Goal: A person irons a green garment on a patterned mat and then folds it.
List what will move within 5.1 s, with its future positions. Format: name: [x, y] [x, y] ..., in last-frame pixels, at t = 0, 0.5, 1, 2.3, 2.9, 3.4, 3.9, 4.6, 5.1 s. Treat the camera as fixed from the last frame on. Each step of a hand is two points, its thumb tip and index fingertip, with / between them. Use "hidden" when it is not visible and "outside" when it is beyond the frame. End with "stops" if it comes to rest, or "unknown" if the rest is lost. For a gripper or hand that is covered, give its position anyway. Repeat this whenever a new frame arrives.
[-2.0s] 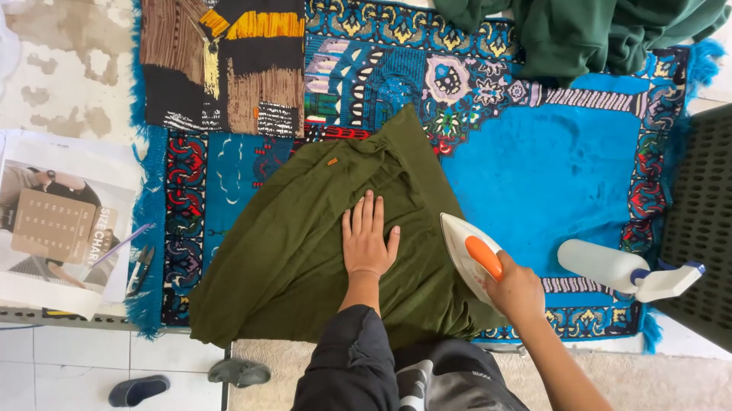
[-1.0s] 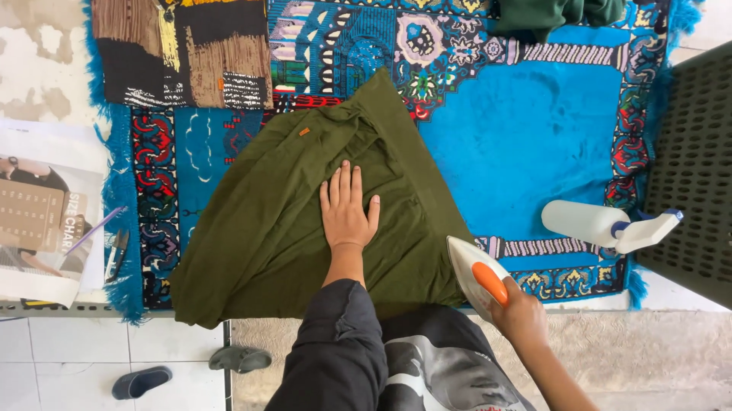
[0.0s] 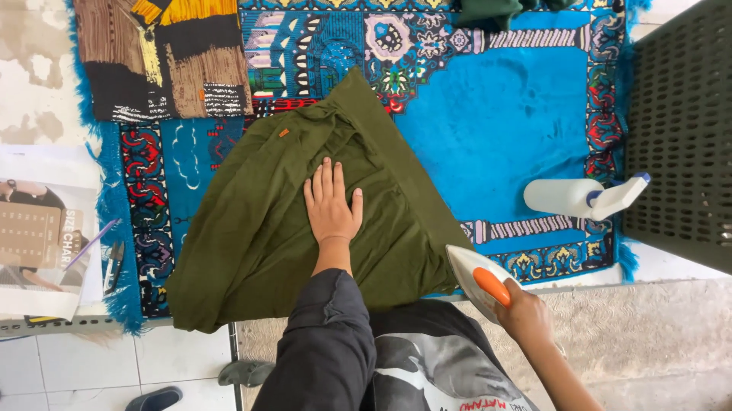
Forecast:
white iron with orange handle: [483, 285] [560, 322] [625, 255] [591, 279] stops
olive green shirt: [309, 217] [309, 217] [309, 217] [295, 218] [296, 216] [300, 216] [290, 222] [278, 236] [263, 259]
left hand: [358, 189]/[338, 164] [361, 190]/[339, 162] [424, 248]/[424, 222] [397, 299]/[403, 305] [340, 308]/[351, 295] [343, 305]/[341, 286] [316, 323]/[310, 294] [268, 377]/[267, 377] [91, 390]/[107, 390]
right hand: [501, 306]/[508, 296] [569, 329]/[575, 339] [622, 275]/[634, 269] [507, 321]/[530, 313] [385, 200]/[396, 206] [398, 223]/[398, 221] [377, 227]/[347, 201] [348, 205]/[343, 203] [352, 260]/[362, 250]

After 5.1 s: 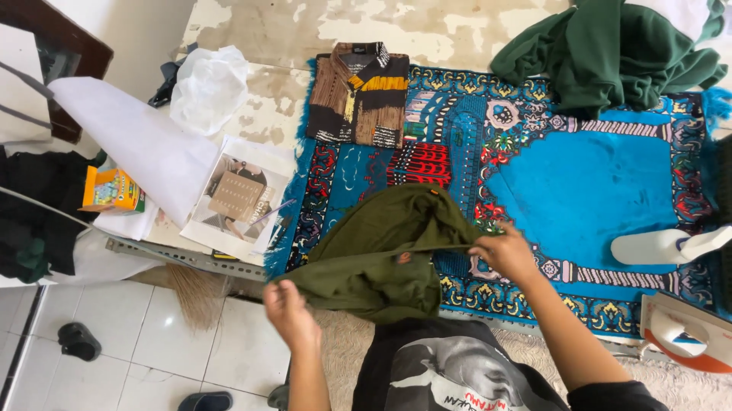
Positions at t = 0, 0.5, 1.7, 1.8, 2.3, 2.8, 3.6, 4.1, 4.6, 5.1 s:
white iron with orange handle: [684, 331] [684, 331] [684, 331] [684, 331] [684, 331] [684, 331] [704, 333] [574, 311] [537, 259] [526, 212]
olive green shirt: [377, 257] [267, 304] [411, 229] [405, 228] [397, 232] [406, 222] stops
left hand: [284, 281]/[289, 288] [42, 146]/[65, 143] [507, 115]/[505, 107] [506, 113]/[503, 111] [517, 109]/[511, 104] [530, 272]/[530, 248] [533, 302]/[541, 272] [509, 290]/[509, 263] [508, 294]/[503, 261] [506, 296]/[503, 262]
right hand: [467, 253]/[474, 249] [410, 328]/[415, 329] [536, 267]/[553, 257] [504, 264]/[516, 242] [511, 288]/[523, 265] [550, 299]/[560, 279] [676, 331]/[698, 342] [581, 319]/[593, 314] [541, 251]/[548, 242] [529, 199]/[538, 194]

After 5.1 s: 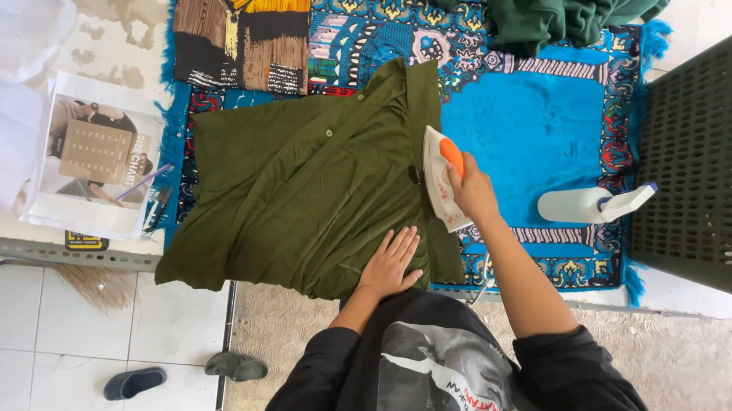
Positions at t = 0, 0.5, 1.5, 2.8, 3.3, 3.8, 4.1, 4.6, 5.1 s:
white iron with orange handle: [445, 177] [456, 255] [462, 182] [449, 166] [449, 169] [436, 121] [438, 102] [437, 98] [434, 138]
right hand: [446, 165]/[457, 158] [460, 258]/[469, 244] [466, 172]/[478, 164] [442, 173]/[465, 135] [445, 163]/[463, 143] [434, 101]/[445, 81] [436, 76]/[445, 61] [437, 76]/[449, 60] [433, 123]/[445, 105]

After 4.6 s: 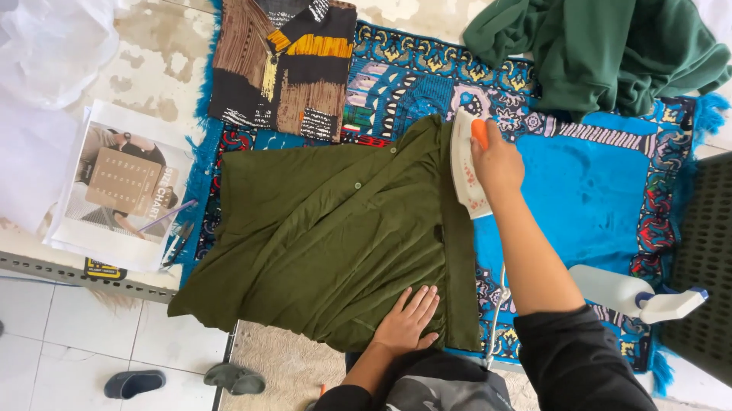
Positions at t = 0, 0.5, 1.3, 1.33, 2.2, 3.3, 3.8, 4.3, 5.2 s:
white iron with orange handle: [471, 160] [467, 202] [472, 240] [471, 241] [477, 275] [482, 315] [486, 334] [491, 344] [578, 398]
right hand: [475, 140]/[489, 123] [466, 188]/[480, 170] [470, 227]/[482, 207] [469, 226]/[482, 207] [472, 265]/[487, 242] [474, 303]/[490, 282] [474, 322]/[490, 300] [477, 334]/[494, 313] [572, 375]/[595, 374]

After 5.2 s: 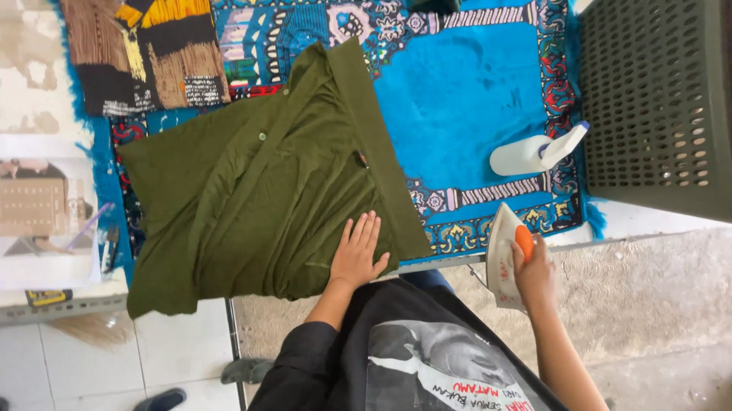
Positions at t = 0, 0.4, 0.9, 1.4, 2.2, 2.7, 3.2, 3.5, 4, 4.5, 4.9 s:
white iron with orange handle: [509, 257] [586, 195] [587, 219] [581, 217] stops
white spray bottle: [535, 153] [535, 153] [535, 153] [535, 153] [493, 134] [461, 212] [439, 225] [442, 235] [465, 314] [435, 249] [440, 208]
left hand: [388, 253]/[380, 219] [403, 251]/[387, 219] [428, 265]/[424, 242] [418, 268]/[412, 250] [325, 303]/[316, 288] [315, 307]/[313, 294] [300, 318]/[302, 311] [293, 330]/[288, 326] [295, 322]/[291, 320] [281, 319]/[276, 316] [291, 331]/[283, 328]
right hand: [511, 245]/[533, 239] [583, 209]/[594, 214] [569, 227]/[592, 223] [518, 258]/[523, 265] [483, 155]/[498, 100] [451, 216]/[471, 176] [426, 224]/[424, 219] [429, 236]/[426, 231] [452, 319]/[451, 310] [421, 246]/[420, 237] [425, 202]/[431, 190]

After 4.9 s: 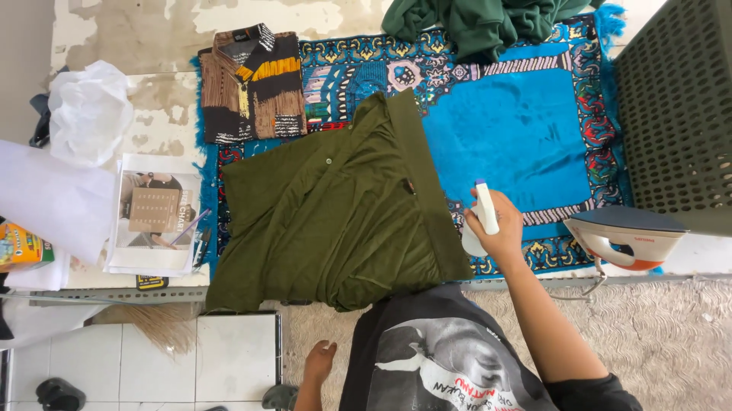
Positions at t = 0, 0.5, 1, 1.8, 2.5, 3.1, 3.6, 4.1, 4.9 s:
white iron with orange handle: [624, 240] [624, 240] [624, 240] [584, 245] [459, 250] [457, 251] [471, 281] [492, 311] [459, 261]
white spray bottle: [480, 219] [560, 159] [566, 161] stops
left hand: [335, 340]/[327, 340] [338, 334]/[334, 331] [362, 302]/[361, 292] [430, 296]/[435, 280] [420, 292]/[434, 272] [419, 302]/[431, 274] stops
right hand: [465, 211]/[471, 200] [557, 140]/[590, 141] [566, 225]/[587, 228] [583, 275]/[598, 265] [464, 257]/[473, 250] [463, 258]/[474, 254] [479, 297]/[488, 289] [498, 335]/[507, 326] [463, 268]/[476, 271]

